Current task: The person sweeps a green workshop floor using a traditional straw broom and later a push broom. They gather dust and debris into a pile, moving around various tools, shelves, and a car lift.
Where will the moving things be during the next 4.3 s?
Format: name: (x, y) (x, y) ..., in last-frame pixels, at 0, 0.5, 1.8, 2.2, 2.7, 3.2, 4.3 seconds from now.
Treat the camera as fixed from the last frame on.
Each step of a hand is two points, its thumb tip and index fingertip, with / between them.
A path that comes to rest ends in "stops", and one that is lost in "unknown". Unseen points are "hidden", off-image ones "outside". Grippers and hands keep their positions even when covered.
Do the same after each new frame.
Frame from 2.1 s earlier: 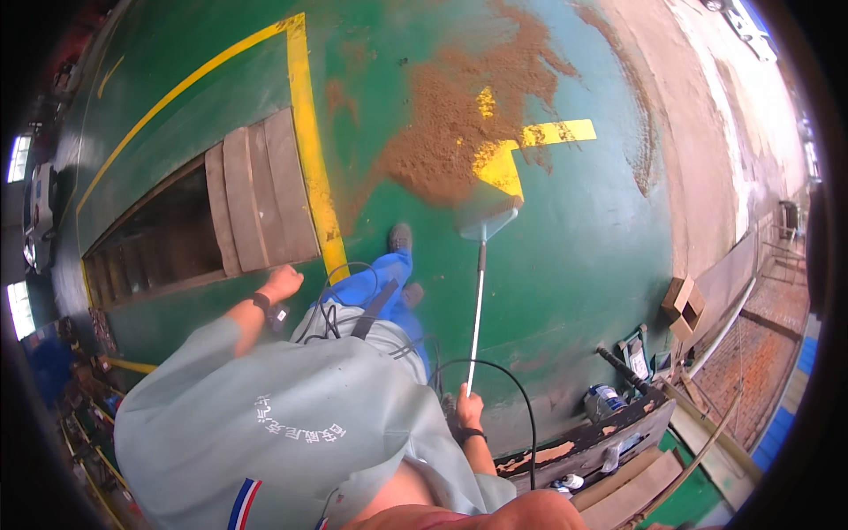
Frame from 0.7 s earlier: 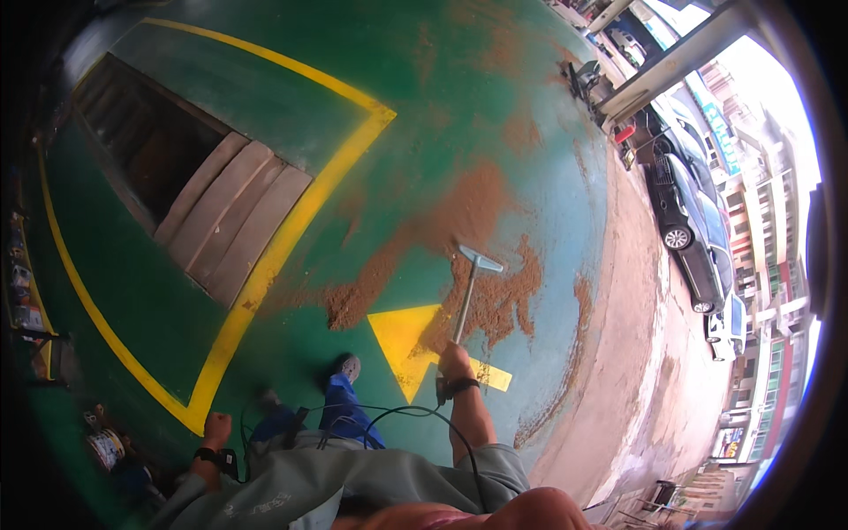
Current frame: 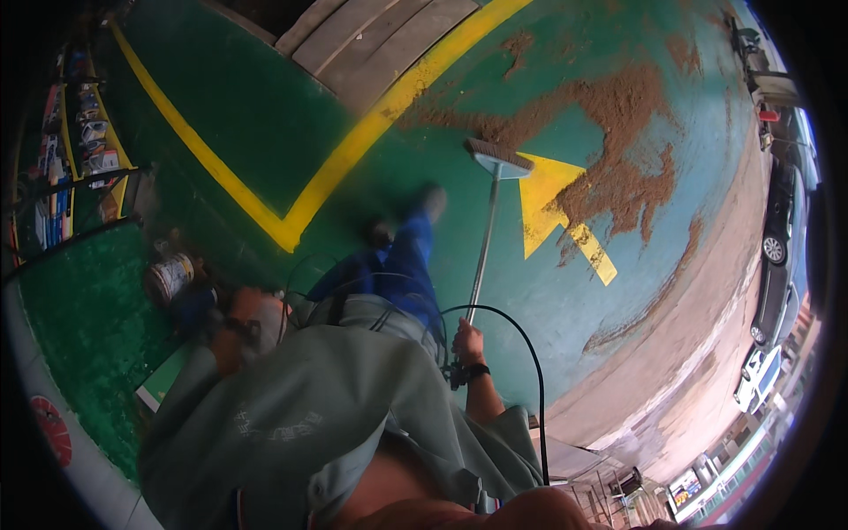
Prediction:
light blue push broom with metal handle: (493, 209) (511, 155) (380, 166) (508, 36) (586, 34) (518, 140) (622, 67)
left hand: (259, 295)/(255, 298) (244, 264)/(241, 271) (355, 340)/(348, 344) (396, 265)/(396, 277) (356, 230)/(358, 236) (305, 130)/(301, 138) (363, 114)/(361, 128)
right hand: (463, 319)/(460, 331) (484, 223)/(479, 235) (445, 148)/(459, 149) (583, 35)/(599, 40) (625, 124)/(623, 141) (520, 235)/(513, 256) (616, 125)/(611, 131)

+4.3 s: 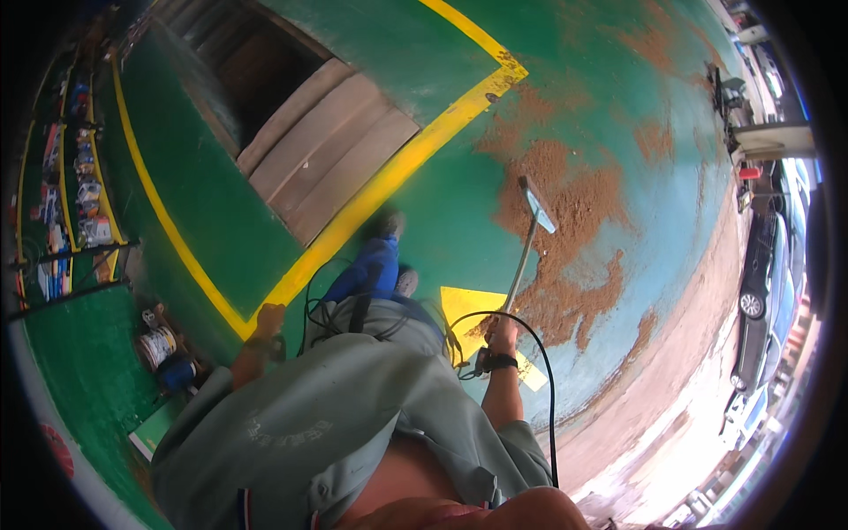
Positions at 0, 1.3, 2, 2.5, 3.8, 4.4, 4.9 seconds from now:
light blue push broom with metal handle: (529, 238) (555, 299) (510, 377) (438, 403) (517, 405) (587, 369) (572, 420)
left hand: (281, 306)/(282, 316) (368, 162)/(357, 158) (493, 194)/(484, 187) (435, 219)/(425, 204) (533, 274)/(525, 267) (502, 336)/(493, 331) (545, 343)/(535, 338)
right hand: (504, 309)/(496, 317) (525, 304)/(526, 309) (435, 408)/(416, 409) (370, 433)/(355, 436) (455, 462)/(441, 468) (552, 396)/(540, 397) (521, 469)/(509, 471)

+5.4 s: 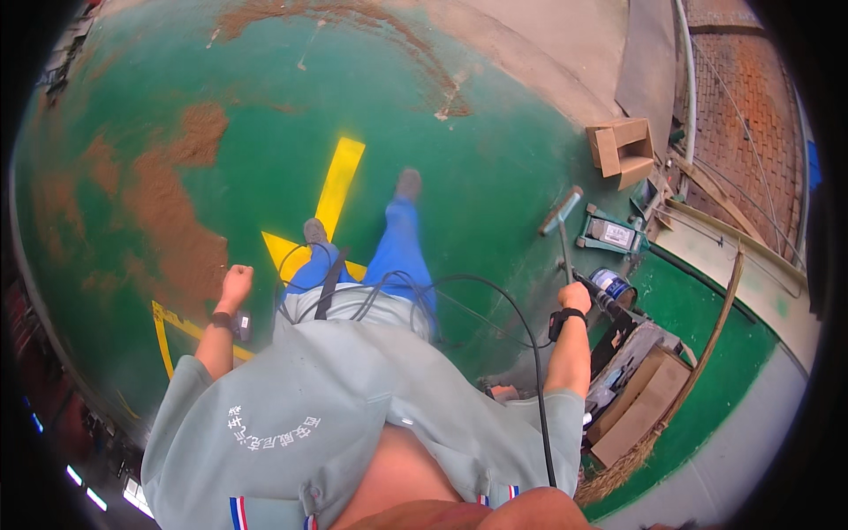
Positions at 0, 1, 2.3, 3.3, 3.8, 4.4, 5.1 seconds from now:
light blue push broom with metal handle: (563, 238) (442, 87) (435, 28) outside (390, 18) (239, 44) (283, 91)
left hand: (248, 268)/(247, 274) (295, 237)/(298, 248) (402, 256)/(414, 265) (521, 248)/(516, 251) (521, 180)/(528, 187) (581, 192)/(580, 200) (559, 192)/(564, 195)
right hand: (568, 291)/(570, 293) (532, 171)/(540, 183) (547, 74)/(560, 82) outside outside (335, 27)/(350, 24) (354, 83)/(359, 82)

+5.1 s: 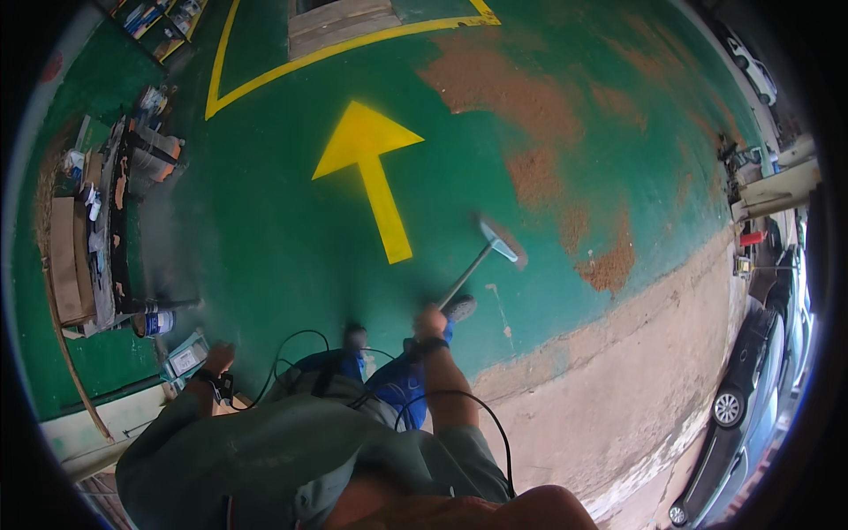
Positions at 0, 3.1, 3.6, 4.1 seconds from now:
light blue push broom with metal handle: (477, 262) (492, 90) (469, 64) (457, 17)
left hand: (233, 348)/(229, 349) (346, 173)/(343, 184) (316, 129)/(316, 139) (351, 104)/(345, 114)
right hand: (427, 307)/(423, 311) (534, 145)/(538, 150) (494, 101)/(498, 106) (474, 42)/(477, 44)

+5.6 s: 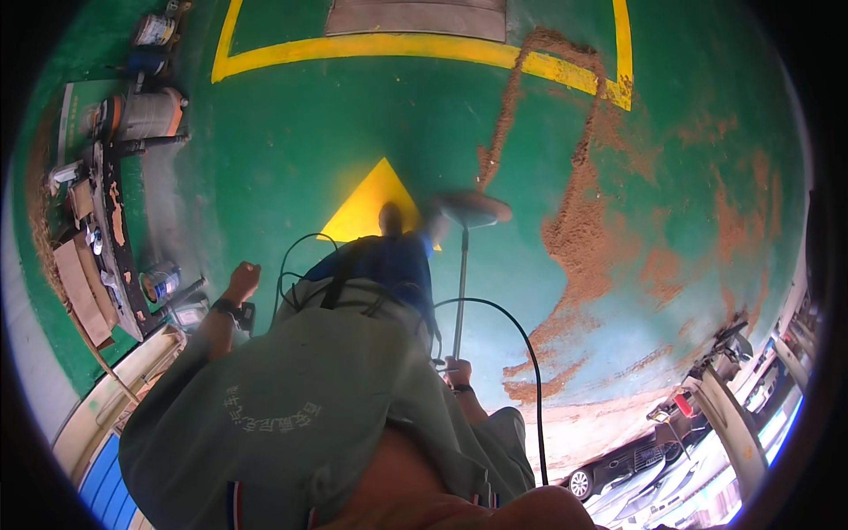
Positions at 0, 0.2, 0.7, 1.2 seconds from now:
light blue push broom with metal handle: (464, 258) (477, 236) (537, 88) (552, 21)
left hand: (256, 265)/(251, 276) (261, 250)/(255, 260) (280, 184)/(275, 193) (332, 124)/(326, 135)
right hand: (448, 359)/(447, 367) (457, 328)/(455, 338) (524, 163)/(526, 171) (553, 78)/(553, 84)

